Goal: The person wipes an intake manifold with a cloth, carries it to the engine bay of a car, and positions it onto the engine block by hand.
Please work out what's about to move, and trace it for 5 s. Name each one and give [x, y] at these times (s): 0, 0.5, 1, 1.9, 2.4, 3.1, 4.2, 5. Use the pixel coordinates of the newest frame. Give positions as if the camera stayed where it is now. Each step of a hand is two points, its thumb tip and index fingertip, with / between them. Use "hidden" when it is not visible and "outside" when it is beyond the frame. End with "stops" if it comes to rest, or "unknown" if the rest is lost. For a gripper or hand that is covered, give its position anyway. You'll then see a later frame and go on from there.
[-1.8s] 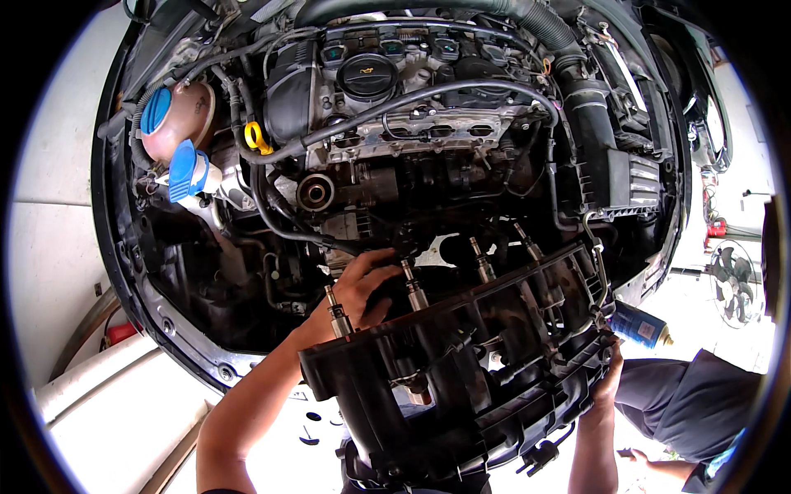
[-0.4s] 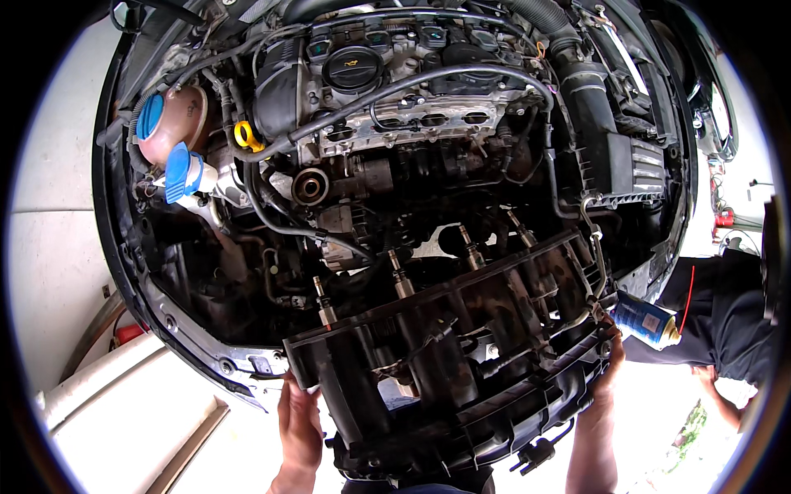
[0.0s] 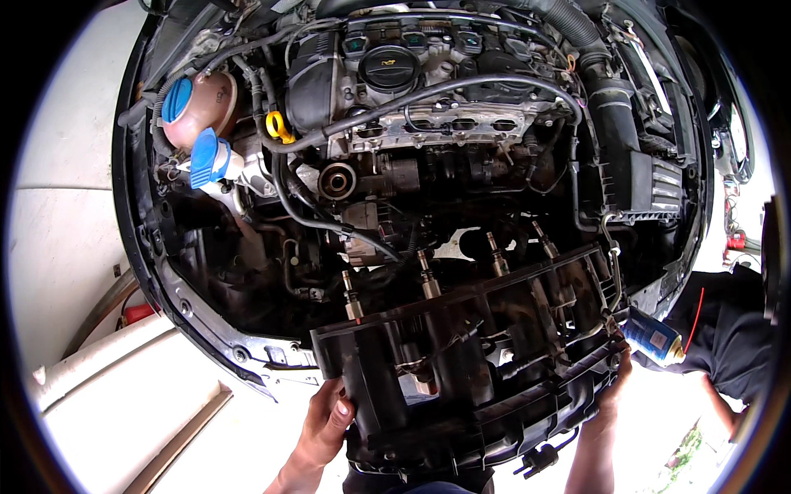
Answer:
black plastic intake manifold: [476, 370] [479, 368] [479, 362] [492, 255] [488, 233] [477, 225] [466, 215] [466, 210]
left hand: [345, 399]/[357, 379] [369, 414]/[365, 364] [368, 387]/[364, 353] [350, 279]/[340, 232] [364, 220]/[371, 231] [369, 200]/[381, 224] [334, 196]/[353, 209] [357, 186]/[368, 209]
right hand: [624, 345]/[609, 329] [621, 343]/[607, 329] [616, 344]/[597, 334] [651, 267]/[632, 254] [627, 225]/[608, 223] [606, 216]/[589, 217] [581, 222]/[570, 222] [579, 216]/[570, 214]

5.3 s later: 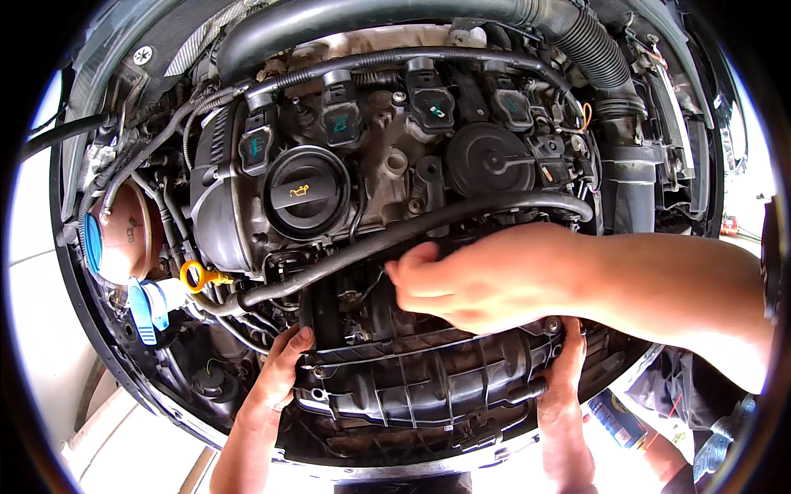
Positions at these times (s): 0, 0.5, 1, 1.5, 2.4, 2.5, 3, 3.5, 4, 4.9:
black plastic intake manifold: [430, 336] [430, 341] [432, 331] [429, 323] [430, 348] [431, 347] [429, 347] [426, 348] [422, 359] [434, 342]
left hand: [304, 327]/[325, 328] [313, 323]/[327, 333] [298, 318]/[316, 312] [298, 321]/[312, 306] [306, 333]/[322, 337] [306, 330]/[321, 332] [291, 335]/[308, 336] [282, 341]/[295, 332] [282, 344]/[292, 334] [291, 340]/[299, 328]
right hand: [571, 306]/[552, 303] [578, 313]/[565, 302] [580, 304]/[558, 298] [575, 302]/[560, 294] [579, 317]/[567, 307] [579, 318]/[569, 309] [574, 314]/[561, 304] [570, 323]/[559, 311] [574, 326]/[565, 318] [579, 325]/[570, 316]

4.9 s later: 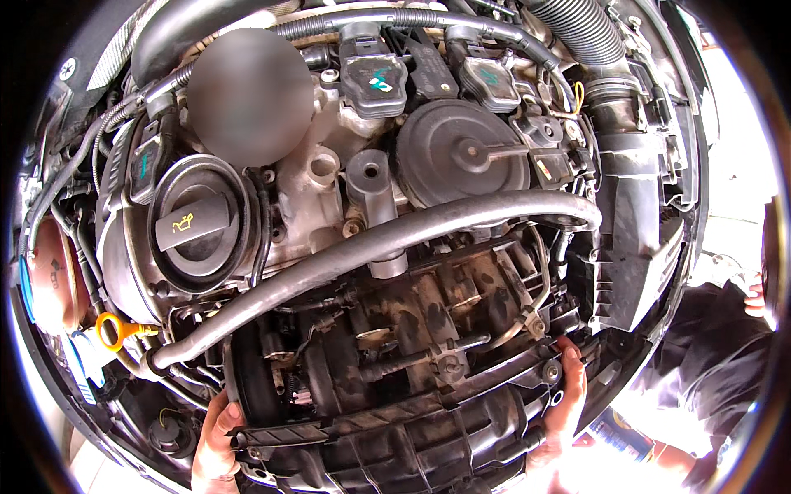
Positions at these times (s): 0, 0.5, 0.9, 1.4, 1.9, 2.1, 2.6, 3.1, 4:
black plastic intake manifold: [398, 395] [398, 396] [392, 396] [396, 406] [402, 406] [399, 405] [394, 413] [390, 384] [380, 369]
left hand: [227, 403]/[243, 380] [226, 406]/[239, 387] [226, 405]/[242, 389] [240, 409]/[257, 394] [251, 415]/[261, 388] [252, 413]/[262, 390] [252, 401]/[267, 390] [242, 386]/[269, 376] [215, 374]/[243, 355]
right hand: [573, 349]/[560, 338] [574, 351]/[562, 339] [571, 352]/[558, 340] [589, 366]/[570, 348] [593, 362]/[573, 343] [589, 362]/[569, 343] [601, 362]/[587, 342] [581, 332]/[558, 318] [565, 295]/[543, 283]

